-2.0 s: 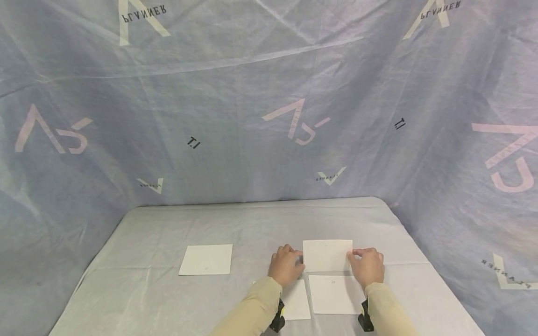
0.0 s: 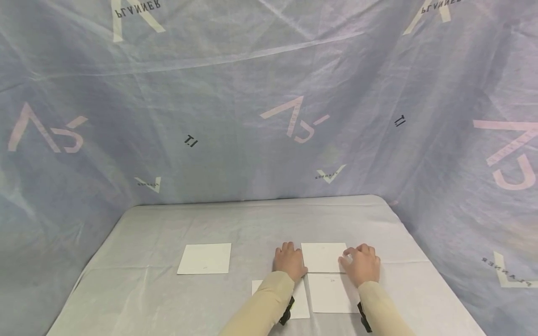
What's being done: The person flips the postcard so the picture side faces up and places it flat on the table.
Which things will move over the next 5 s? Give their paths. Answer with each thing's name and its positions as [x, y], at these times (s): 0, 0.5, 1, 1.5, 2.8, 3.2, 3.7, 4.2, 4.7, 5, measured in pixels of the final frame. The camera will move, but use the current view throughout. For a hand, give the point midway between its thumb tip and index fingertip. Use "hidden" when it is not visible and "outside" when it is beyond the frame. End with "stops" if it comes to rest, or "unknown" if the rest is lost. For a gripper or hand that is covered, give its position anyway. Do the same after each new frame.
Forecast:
left hand: [303, 264] [305, 263] [299, 254] [292, 251] [264, 252] [251, 251] [241, 251] [229, 251] [219, 252] [210, 253]
right hand: [344, 257] [343, 259] [343, 255] [339, 253] [305, 249] [293, 247] [281, 247] [271, 248] [260, 250] [249, 253]

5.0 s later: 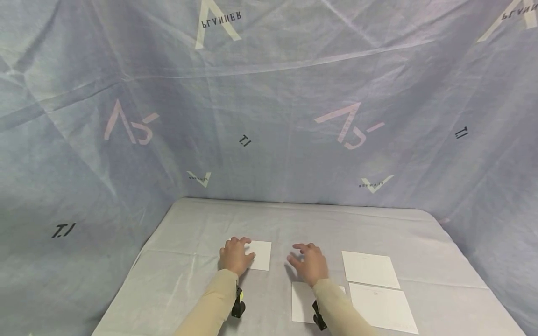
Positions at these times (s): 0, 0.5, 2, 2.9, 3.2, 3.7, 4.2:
left hand: [254, 249] [244, 251] [234, 258] [232, 256] [230, 254] [234, 262] [232, 260]
right hand: [292, 253] [280, 256] [269, 261] stops

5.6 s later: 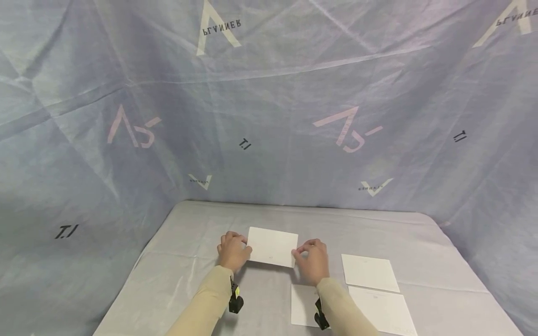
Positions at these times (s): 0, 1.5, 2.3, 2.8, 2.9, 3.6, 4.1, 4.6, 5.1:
postcard with blue front and white back: [272, 246] [297, 244] [302, 250] [306, 250] [308, 250] [313, 252] [314, 255] [314, 259] [316, 262]
left hand: [249, 246] [272, 244] [277, 244] [281, 246] [284, 249] [289, 249] [291, 254] [292, 258] [293, 264]
right hand: [295, 255] [324, 247] [330, 251] [334, 251] [334, 252] [338, 255] [339, 260] [339, 264] [340, 266]

